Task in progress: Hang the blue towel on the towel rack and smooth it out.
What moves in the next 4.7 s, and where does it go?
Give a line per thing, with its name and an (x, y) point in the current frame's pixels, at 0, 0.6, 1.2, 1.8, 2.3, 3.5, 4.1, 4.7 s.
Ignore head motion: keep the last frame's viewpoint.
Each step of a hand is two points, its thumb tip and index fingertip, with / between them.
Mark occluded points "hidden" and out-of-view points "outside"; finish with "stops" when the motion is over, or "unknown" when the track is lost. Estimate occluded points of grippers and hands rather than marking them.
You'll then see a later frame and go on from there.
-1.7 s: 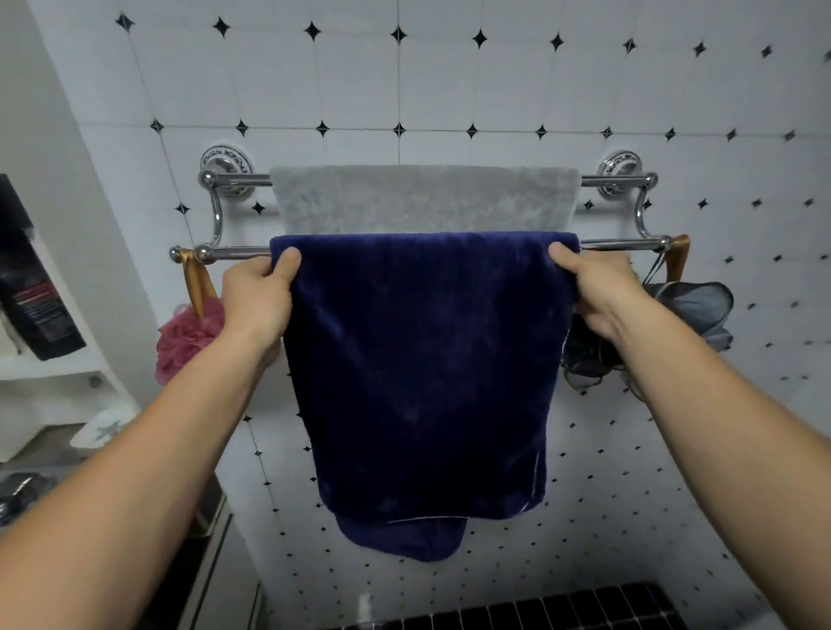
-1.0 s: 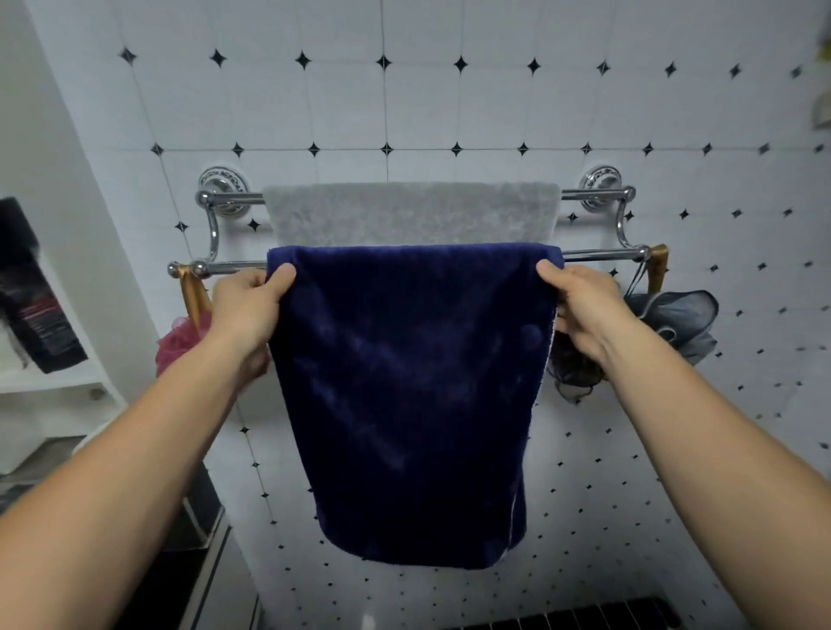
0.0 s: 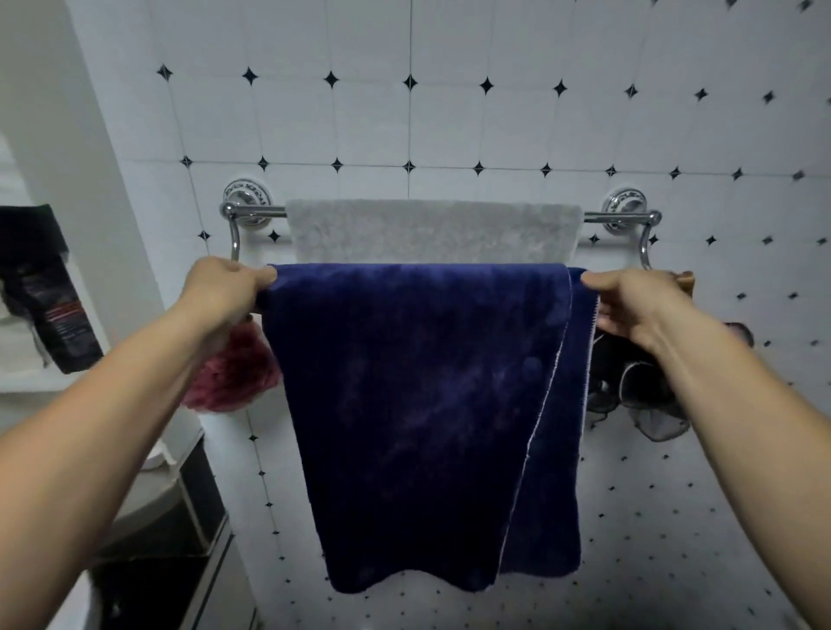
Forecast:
dark blue towel: (435, 416) (417, 398) (422, 429) (438, 391) (422, 400) (412, 400) (409, 406) (399, 366)
left hand: (272, 274)/(271, 283) (299, 336)/(312, 314) (304, 288)/(304, 290) (268, 298)/(268, 303) (288, 281)/(285, 295) (293, 310)/(268, 282) (305, 333)/(299, 323) (322, 408)/(317, 389)
right hand: (580, 279)/(587, 281) (546, 303)/(547, 306) (554, 302)/(560, 313) (586, 286)/(586, 297) (562, 296)/(565, 299) (527, 338)/(538, 346) (534, 353)/(549, 367) (485, 527)/(495, 539)

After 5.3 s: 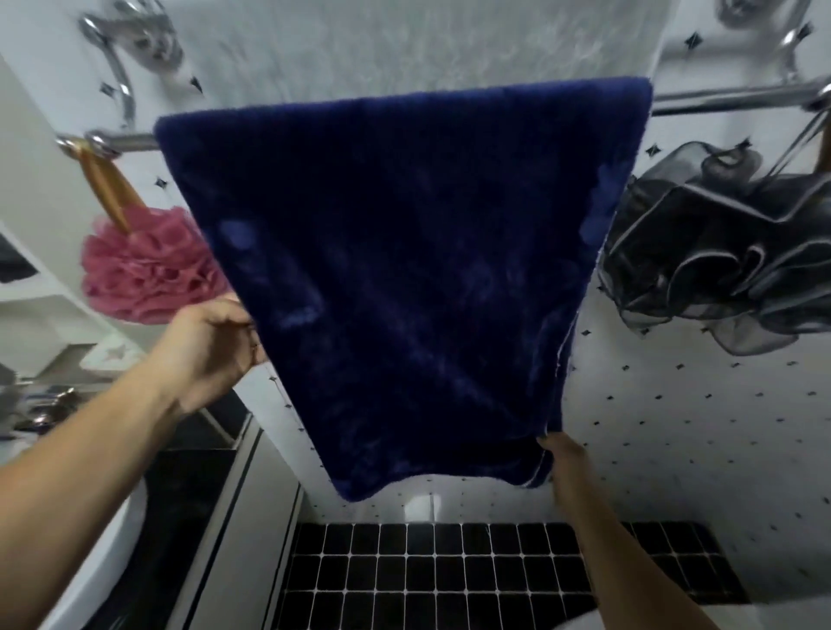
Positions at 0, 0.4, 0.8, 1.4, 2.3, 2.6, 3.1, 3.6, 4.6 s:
dark blue towel: (413, 270) (413, 299) (409, 302) (394, 304) (387, 321) (393, 314) (390, 312) (395, 295) (406, 316)
left hand: (255, 321)/(277, 293) (252, 318)/(265, 310) (216, 296)/(237, 285) (249, 278)/(264, 254) (220, 243)/(236, 249) (203, 182)/(220, 175) (227, 196)/(228, 190) (234, 204)/(238, 194) (174, 139)/(167, 137)
right hand: (537, 445)/(533, 447) (551, 455)/(539, 468) (553, 471)/(542, 486) (566, 248)/(579, 258) (643, 115)/(657, 104) (663, 75)/(681, 56) (639, 76)/(631, 85) (566, 253)/(590, 237) (617, 120)/(623, 116)

